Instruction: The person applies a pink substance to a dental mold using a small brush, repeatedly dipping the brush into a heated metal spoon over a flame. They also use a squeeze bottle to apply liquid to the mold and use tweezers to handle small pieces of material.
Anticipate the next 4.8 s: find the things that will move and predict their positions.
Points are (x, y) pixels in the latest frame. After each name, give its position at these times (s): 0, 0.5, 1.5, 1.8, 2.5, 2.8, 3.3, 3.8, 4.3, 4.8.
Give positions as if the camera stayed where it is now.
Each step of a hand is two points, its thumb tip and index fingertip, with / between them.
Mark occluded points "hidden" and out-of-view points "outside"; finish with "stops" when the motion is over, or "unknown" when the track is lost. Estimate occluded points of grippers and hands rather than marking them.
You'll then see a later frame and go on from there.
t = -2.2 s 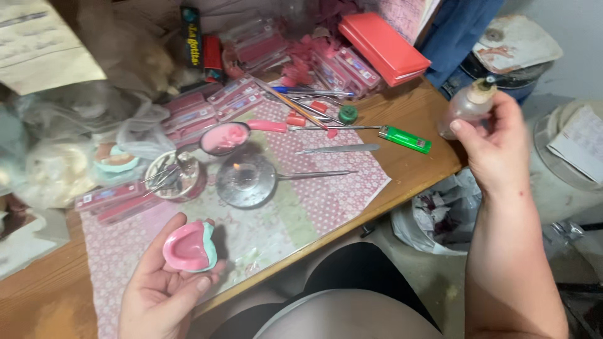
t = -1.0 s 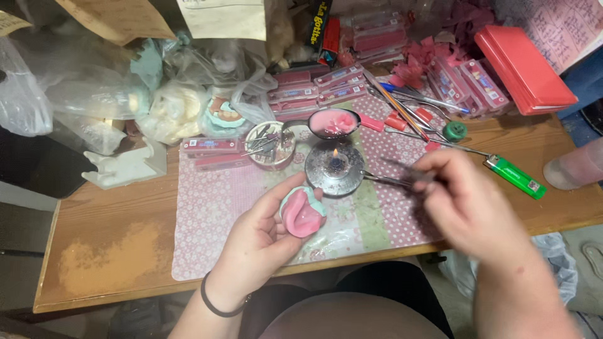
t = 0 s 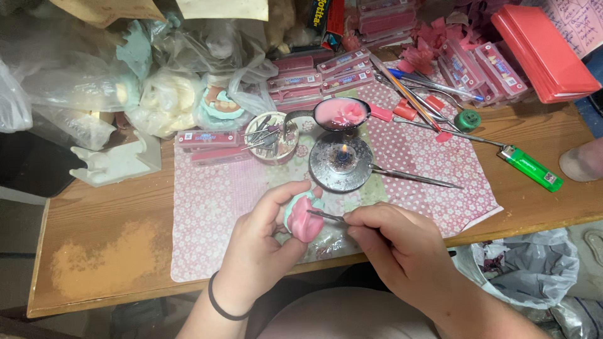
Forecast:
teal dental mold with pink wax: (303, 217) (304, 216) (305, 216) (307, 216) (292, 209) (282, 206) (281, 207) (284, 206) stops
flat metal scalpel: (341, 220) (340, 219) (343, 210) (344, 210) (403, 120) hidden hidden hidden hidden (362, 99)
left hand: (309, 230)/(307, 188) (308, 233)/(306, 189) (308, 226)/(307, 188) (313, 226)/(309, 188) (307, 231)/(290, 182) (301, 225)/(279, 179) (301, 226)/(280, 178) (304, 225)/(284, 179) stops
right hand: (357, 230)/(350, 222) (353, 230)/(347, 220) (352, 221)/(348, 216) (356, 221)/(351, 215) (416, 134)/(405, 111) (399, 116)/(368, 98) (395, 112)/(373, 94) (398, 108)/(359, 96) (393, 109)/(339, 75) (369, 104)/(366, 92)

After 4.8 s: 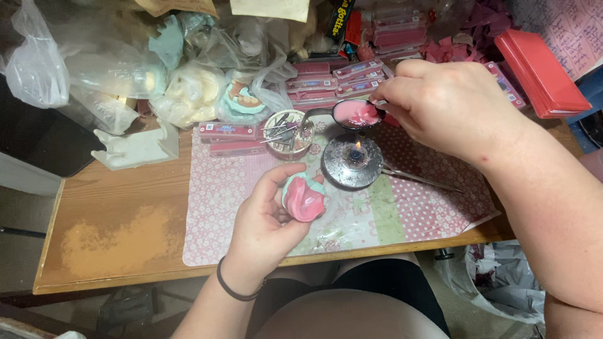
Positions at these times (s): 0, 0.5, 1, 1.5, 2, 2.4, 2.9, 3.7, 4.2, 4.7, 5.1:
teal dental mold with pink wax: (303, 197) (303, 197) (303, 196) (302, 195) (288, 183) (262, 168) (144, 205) outside (193, 209) (209, 203) (201, 202)
flat metal scalpel: (380, 102) (382, 104) (397, 80) (407, 92) (414, 141) (428, 165) stops
left hand: (318, 213)/(305, 171) (317, 213)/(304, 172) (316, 212)/(303, 170) (317, 212)/(302, 169) (306, 206)/(281, 156) (277, 194)/(234, 142) (166, 231)/(108, 188) outside (189, 228)/(202, 185) (201, 223)/(214, 186) (181, 223)/(203, 215)
right hand: (385, 107)/(383, 96) (371, 108)/(396, 102) (372, 102)/(391, 90) (383, 95)/(373, 104) (426, 139)/(423, 132) (406, 182)/(400, 175) (247, 279)/(276, 196) (105, 319)/(73, 315) (245, 181)/(233, 174) (245, 186)/(235, 183) (245, 199)/(225, 207)

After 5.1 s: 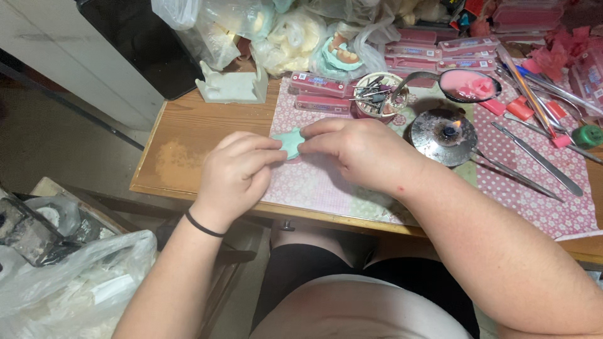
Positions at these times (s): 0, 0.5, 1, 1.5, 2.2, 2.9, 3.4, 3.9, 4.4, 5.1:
teal dental mold with pink wax: (287, 144) (287, 145) (287, 146) (288, 145) (291, 144) (300, 147) (317, 172) (316, 173) (314, 167) (311, 163)
left hand: (264, 160)/(286, 157) (264, 159)/(285, 159) (263, 160)/(285, 159) (263, 159)/(284, 159) (282, 153)/(291, 130) (275, 126)/(302, 144) (297, 149)/(313, 177) (294, 149)/(313, 177) (283, 153)/(318, 165) (273, 149)/(325, 150)
right hand: (328, 151)/(307, 154) (330, 151)/(307, 156) (333, 153)/(306, 155) (333, 149)/(304, 152) (346, 140)/(308, 128) (318, 147)/(311, 121) (316, 161)/(305, 150) (316, 159)/(301, 146) (315, 159)/(303, 137) (313, 166)/(309, 116)

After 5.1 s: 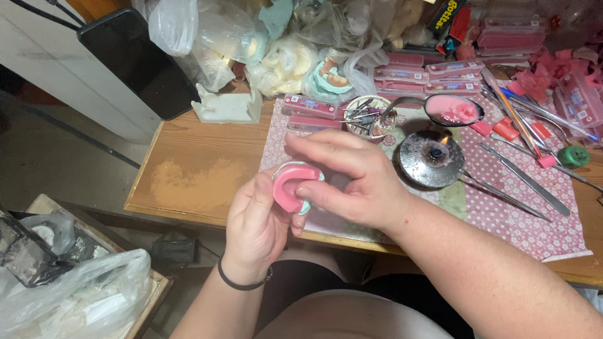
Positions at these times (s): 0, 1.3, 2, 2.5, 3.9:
teal dental mold with pink wax: (297, 186) (285, 173) (288, 171) (294, 172) (288, 175)
left hand: (259, 174)/(311, 173) (253, 177)/(280, 148) (262, 186)/(279, 145) (269, 188)/(281, 146) (268, 194)/(271, 146)
right hand: (298, 190)/(294, 143) (305, 206)/(311, 167) (298, 205)/(292, 179) (298, 212)/(291, 182) (306, 201)/(299, 185)

